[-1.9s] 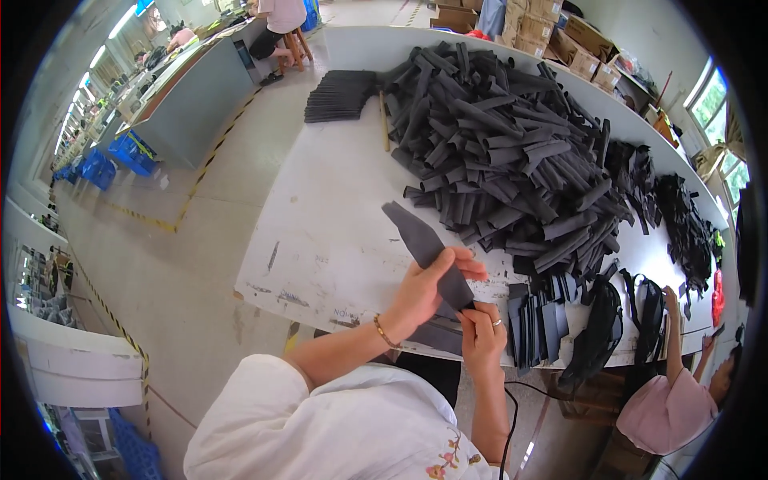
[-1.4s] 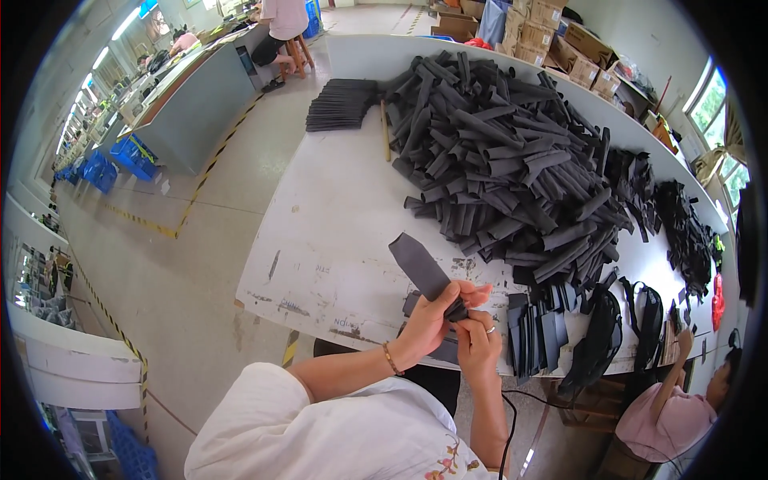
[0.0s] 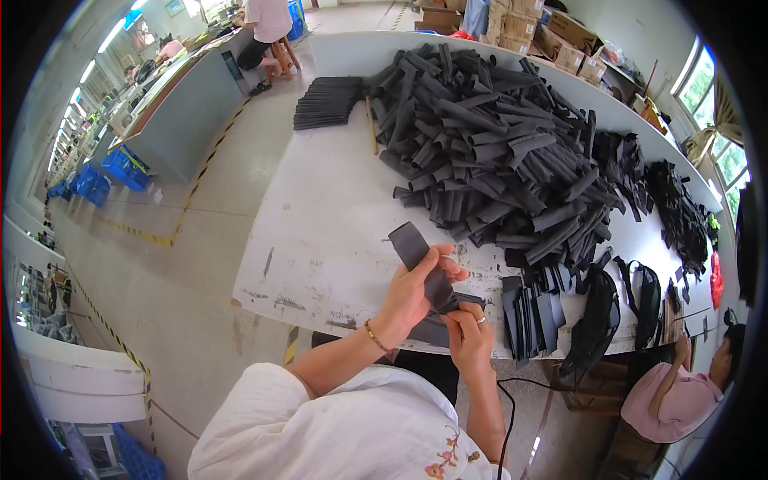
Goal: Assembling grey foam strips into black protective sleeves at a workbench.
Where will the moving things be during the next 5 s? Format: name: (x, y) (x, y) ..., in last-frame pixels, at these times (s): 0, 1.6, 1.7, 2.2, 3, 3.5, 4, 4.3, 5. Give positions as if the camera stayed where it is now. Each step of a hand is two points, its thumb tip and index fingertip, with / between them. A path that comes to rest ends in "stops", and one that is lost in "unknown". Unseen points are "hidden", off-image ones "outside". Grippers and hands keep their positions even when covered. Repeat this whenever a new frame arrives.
dark fabric sleeve: (424, 265) (422, 261) (428, 266) (440, 330) (449, 336) stops
dark fabric sleeve: hidden hidden hidden hidden hidden (481, 241) (476, 242) (493, 253) (477, 248)
grey foam strip: hidden hidden hidden hidden (547, 310) (549, 308) (485, 306) (512, 298) (532, 315)
left hand: (431, 249)/(449, 248) (407, 234)/(429, 228) (411, 235)/(431, 231) (403, 313)/(406, 307) (497, 208)/(487, 205) (479, 233)/(483, 240) (477, 250)/(478, 235) (494, 266)/(499, 254) (484, 256)/(488, 249)
right hand: (447, 317)/(453, 316) (471, 289)/(467, 287) (469, 292)/(465, 294) (469, 338)/(479, 334) (535, 320)/(547, 315) (542, 320)/(546, 318) (469, 315)/(490, 312) (495, 308)/(500, 312) (511, 321)/(531, 301)

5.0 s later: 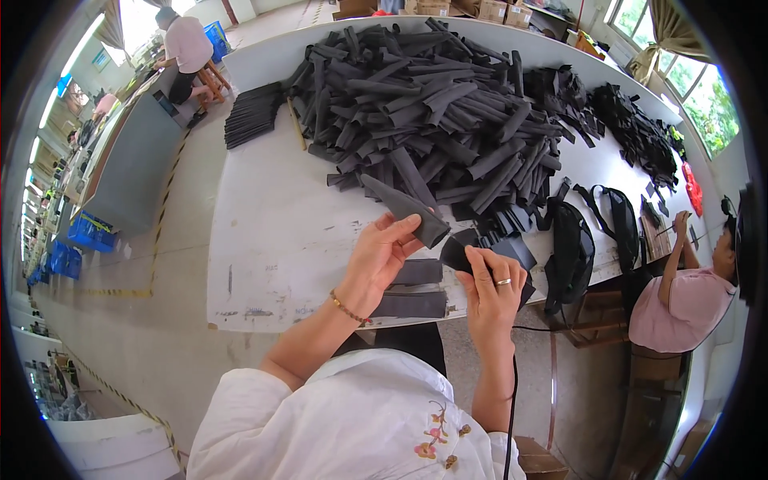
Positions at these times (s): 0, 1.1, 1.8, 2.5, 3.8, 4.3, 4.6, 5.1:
dark fabric sleeve: (406, 210) (400, 221) (397, 221) (353, 220) (348, 239) (350, 239) (323, 226) (362, 248)
grey foam strip: (480, 262) (478, 264) (480, 266) (418, 270) hidden hidden hidden hidden
left hand: (414, 215)/(418, 208) (417, 229)/(415, 223) (426, 239)/(418, 224) (410, 231)/(430, 241) (381, 238)/(404, 241) (384, 241)/(408, 244) (349, 218)/(376, 213) (328, 225)/(342, 220)
right hand: (460, 273)/(472, 248) (456, 266)/(459, 246) (453, 267)/(456, 246) (415, 276)/(420, 262) (414, 281)/(414, 277) (408, 283)/(406, 276) (427, 263)/(428, 262) (411, 252)/(416, 251)

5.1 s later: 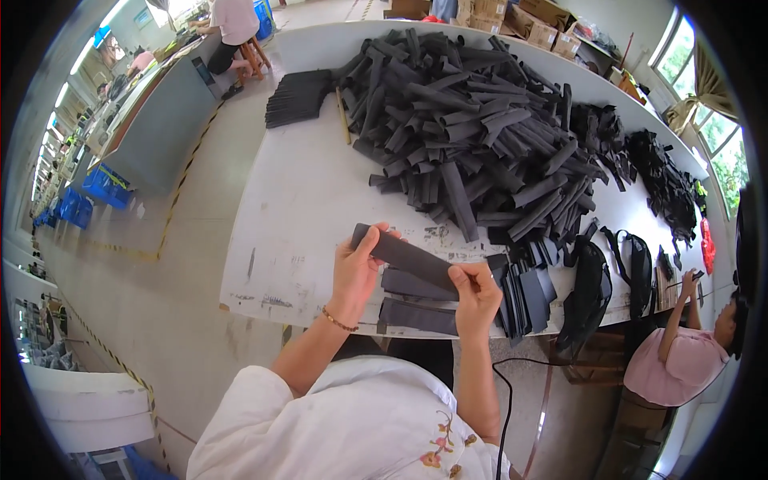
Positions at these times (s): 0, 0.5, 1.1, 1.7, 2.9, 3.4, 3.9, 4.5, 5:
dark fabric sleeve: (408, 258) (422, 274) (422, 282) (434, 285) stops
dark fabric sleeve: (458, 200) (458, 200) (458, 200) (461, 204) (416, 228) (424, 237) (396, 227) (375, 224) (383, 227)
grey foam strip: hidden hidden hidden (535, 286) (468, 281) (491, 284) (451, 287) (446, 265) (455, 270)
left hand: (372, 228)/(386, 225) (390, 251)/(394, 246) (398, 264)/(395, 259) (455, 213)/(454, 212) (418, 222)/(428, 228) (430, 232)/(441, 236) (453, 251)/(460, 253) (421, 231)/(432, 232) (434, 236)/(442, 237)
right hand: (451, 268)/(454, 269) (470, 268)/(468, 276) (464, 278)/(474, 281) (523, 301)/(531, 294) (462, 290)/(470, 273) (473, 280)/(474, 267) (442, 284)/(455, 272) (451, 289)/(457, 283) (457, 284)/(460, 281)

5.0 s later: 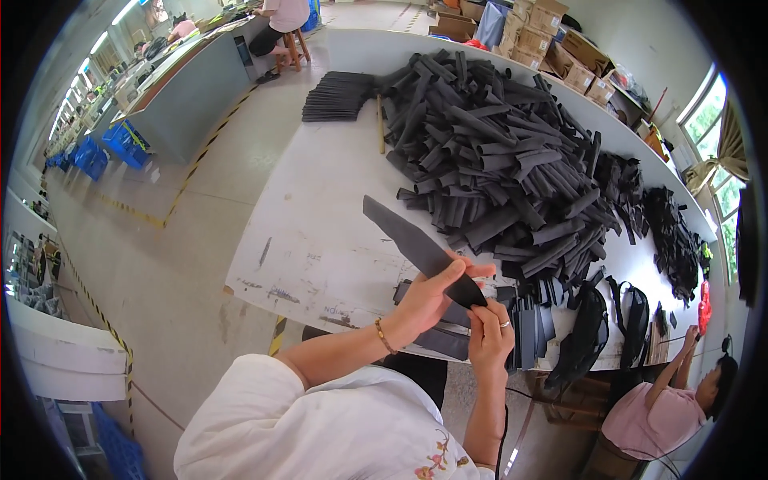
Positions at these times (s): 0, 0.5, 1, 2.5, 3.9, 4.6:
dark fabric sleeve: (414, 244) (414, 251) (417, 259) (439, 306) (446, 306) (446, 306)
grey foam strip: hidden hidden hidden hidden (530, 323) (480, 314)
left hand: (459, 261)/(466, 263) (438, 250)/(460, 248) (443, 261)/(463, 259) (408, 273)/(411, 268) (484, 234)/(481, 226) (452, 239)/(459, 238)
right hand: (470, 310)/(474, 308) (460, 310)/(465, 309) (459, 308)/(462, 308) (482, 320)/(479, 322) (522, 330)/(534, 326) (472, 323)/(489, 319)

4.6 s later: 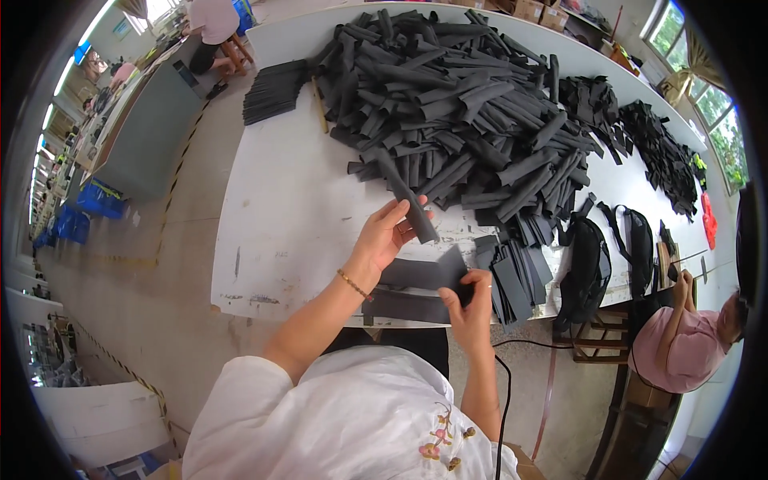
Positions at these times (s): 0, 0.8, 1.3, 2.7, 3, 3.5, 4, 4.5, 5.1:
dark fabric sleeve: (406, 196) (394, 232) (350, 217) (323, 231) (315, 239) (327, 245) (328, 250) (333, 242) (358, 245)
grey foam strip: (456, 275) (467, 272) (430, 276) (416, 270) (425, 276) hidden hidden hidden hidden
left hand: (407, 202)/(417, 198) (411, 225)/(414, 218) (429, 238)/(439, 240) (400, 234)/(416, 236) (385, 217)/(402, 209) (395, 233)/(414, 228) (399, 240)/(418, 234) (376, 216)/(401, 210) (387, 222)/(407, 217)
right hand: (450, 286)/(468, 278) (461, 273)/(461, 262) (423, 279)/(437, 261) (413, 284)/(417, 276) (426, 284)/(431, 285) (421, 284)/(427, 284) (418, 283)/(422, 280) (431, 269)/(433, 273) (442, 260)/(437, 258)

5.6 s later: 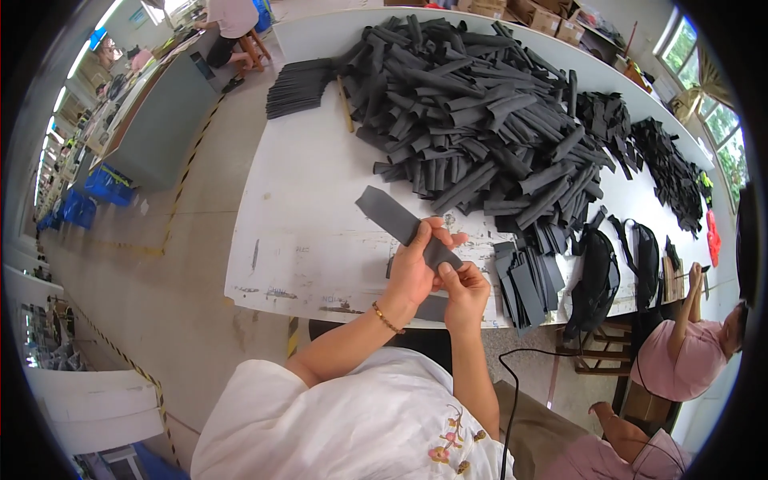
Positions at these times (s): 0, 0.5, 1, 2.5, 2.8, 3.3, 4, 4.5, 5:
dark fabric sleeve: (408, 229) (416, 242) (430, 276) (441, 282) stops
dark fabric sleeve: hidden hidden hidden (429, 208) (434, 217) (426, 217) (400, 211) (393, 211) (399, 222)
grey foam strip: hidden hidden hidden (466, 276) (473, 276) (477, 267) (454, 268) (446, 257) (446, 271)
left hand: (420, 224)/(435, 223) (418, 221)/(434, 215) (402, 254)/(401, 249) (436, 205)/(430, 207) (441, 214)/(435, 213) (447, 230)/(433, 218) (441, 227)/(458, 228) (431, 222)/(448, 224) (410, 206)/(423, 203)
right hand: (444, 265)/(446, 271) (467, 260)/(463, 262) (468, 275)/(476, 273) (464, 289)/(481, 265) (466, 282)/(473, 265) (468, 272)/(479, 253) (450, 283)/(458, 274) (446, 275)/(451, 269) (444, 284)/(448, 279)

